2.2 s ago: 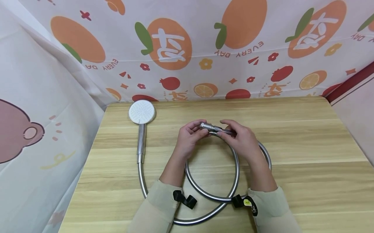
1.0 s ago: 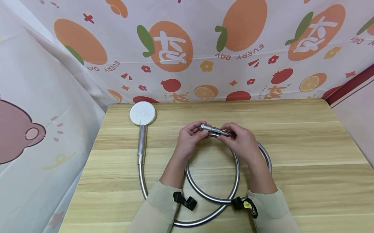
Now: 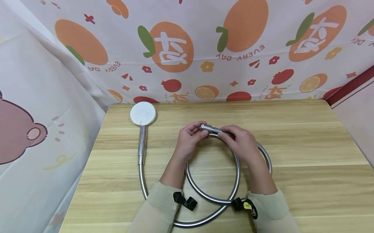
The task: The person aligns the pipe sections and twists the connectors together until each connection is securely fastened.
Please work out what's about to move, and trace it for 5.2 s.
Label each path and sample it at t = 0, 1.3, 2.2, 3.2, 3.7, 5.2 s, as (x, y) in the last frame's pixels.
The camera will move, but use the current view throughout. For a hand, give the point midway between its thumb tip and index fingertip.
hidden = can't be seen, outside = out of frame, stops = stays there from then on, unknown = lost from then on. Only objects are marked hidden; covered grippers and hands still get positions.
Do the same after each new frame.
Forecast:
small chrome pipe connector: (205, 127) (205, 128) (206, 129) (206, 129) (207, 129) (241, 113)
right hand: (210, 132) (208, 133) (206, 133) (207, 133) (206, 134) (245, 126)

